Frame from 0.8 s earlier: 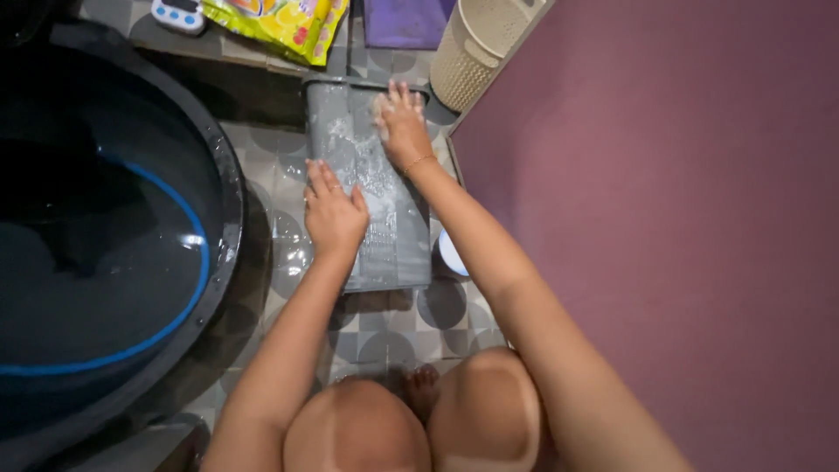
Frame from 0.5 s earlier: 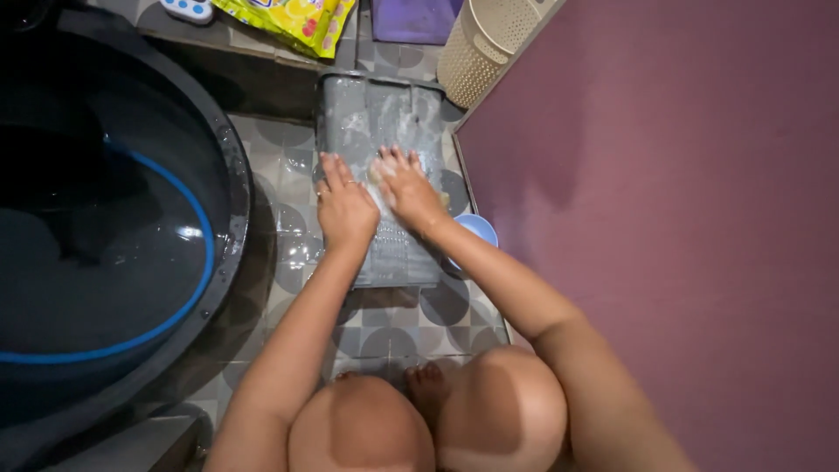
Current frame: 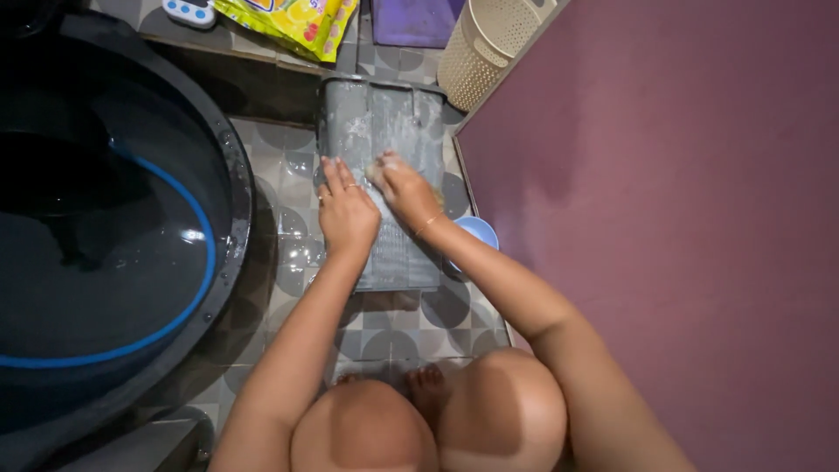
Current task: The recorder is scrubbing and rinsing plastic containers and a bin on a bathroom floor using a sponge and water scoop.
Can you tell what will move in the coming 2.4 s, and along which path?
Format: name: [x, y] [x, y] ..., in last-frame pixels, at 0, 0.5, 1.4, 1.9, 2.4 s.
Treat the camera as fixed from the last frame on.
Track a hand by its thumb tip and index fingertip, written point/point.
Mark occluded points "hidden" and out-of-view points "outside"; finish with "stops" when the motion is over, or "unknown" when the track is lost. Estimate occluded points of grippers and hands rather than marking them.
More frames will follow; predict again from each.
soapy yellow-green sponge: [384, 174] [386, 123] [337, 100] [341, 142] [381, 200]
left hand: [360, 188]/[335, 159] [360, 188]/[336, 158] [360, 192]/[329, 166] [361, 192]/[323, 174] [361, 195]/[338, 161]
right hand: [381, 174]/[380, 158] [376, 147]/[380, 118] [336, 115]/[325, 98] [340, 163]/[326, 152] [382, 217]/[370, 193]

